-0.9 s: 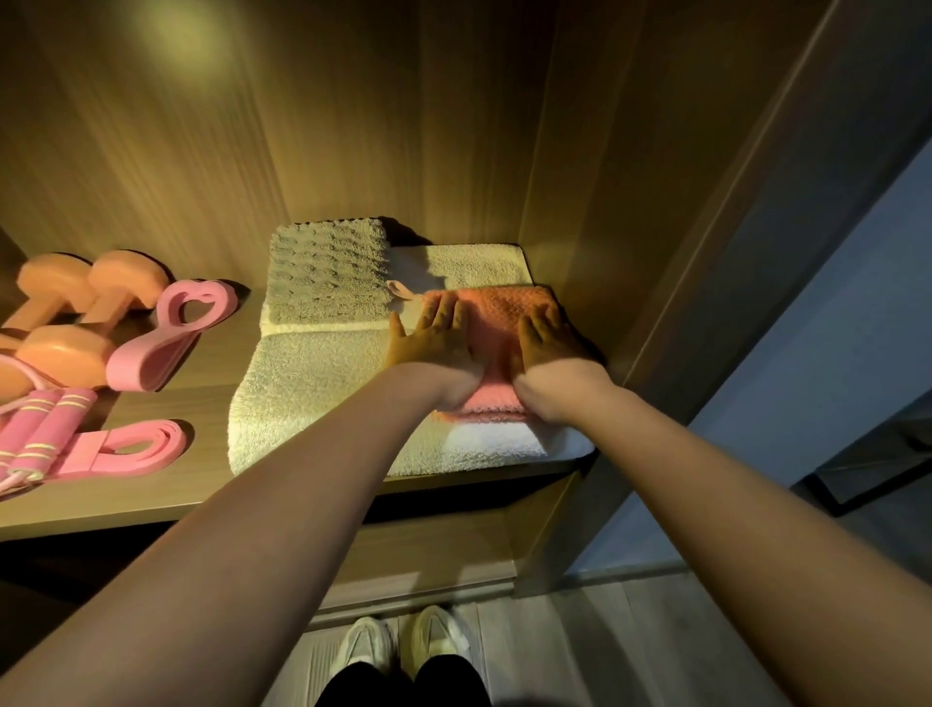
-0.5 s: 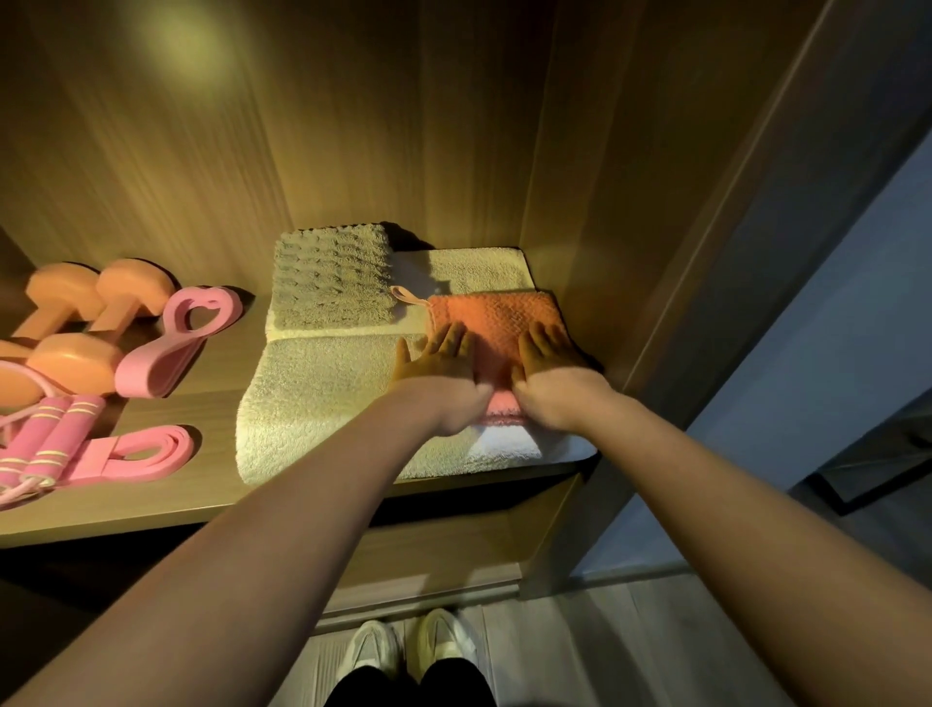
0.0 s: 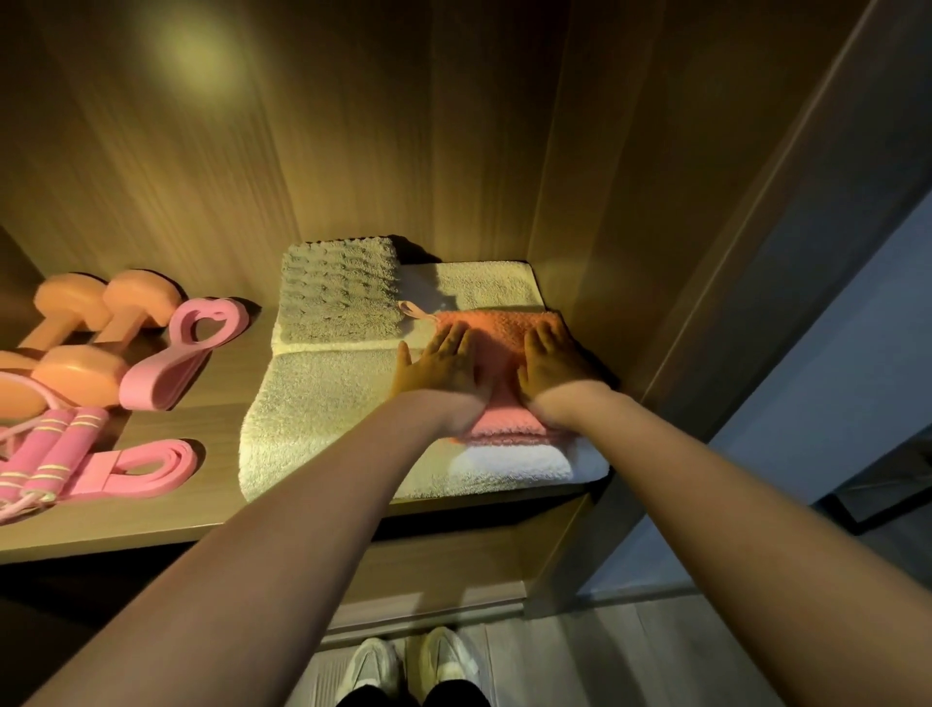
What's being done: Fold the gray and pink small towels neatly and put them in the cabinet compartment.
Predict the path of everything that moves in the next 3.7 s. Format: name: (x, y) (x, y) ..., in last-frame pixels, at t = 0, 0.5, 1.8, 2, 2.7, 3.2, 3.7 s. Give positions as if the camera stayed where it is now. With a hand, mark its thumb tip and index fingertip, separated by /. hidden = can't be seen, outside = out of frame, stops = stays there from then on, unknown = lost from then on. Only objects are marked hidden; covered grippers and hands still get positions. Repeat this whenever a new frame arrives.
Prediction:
gray textured small towel: (339, 292) (341, 288) (344, 375) (330, 356) (329, 376) (340, 380) (339, 384)
left hand: (493, 362)/(472, 322) (323, 314)/(328, 253) (284, 423)/(323, 371) (271, 421)/(311, 373) (308, 342)/(304, 299) (329, 370)/(294, 319) (401, 375)/(383, 327)
right hand: (518, 360)/(534, 325) (395, 267)/(397, 273) (378, 381)/(380, 380) (372, 369)/(373, 366) (353, 346)/(355, 299) (360, 350)/(361, 313) (450, 357)/(450, 323)

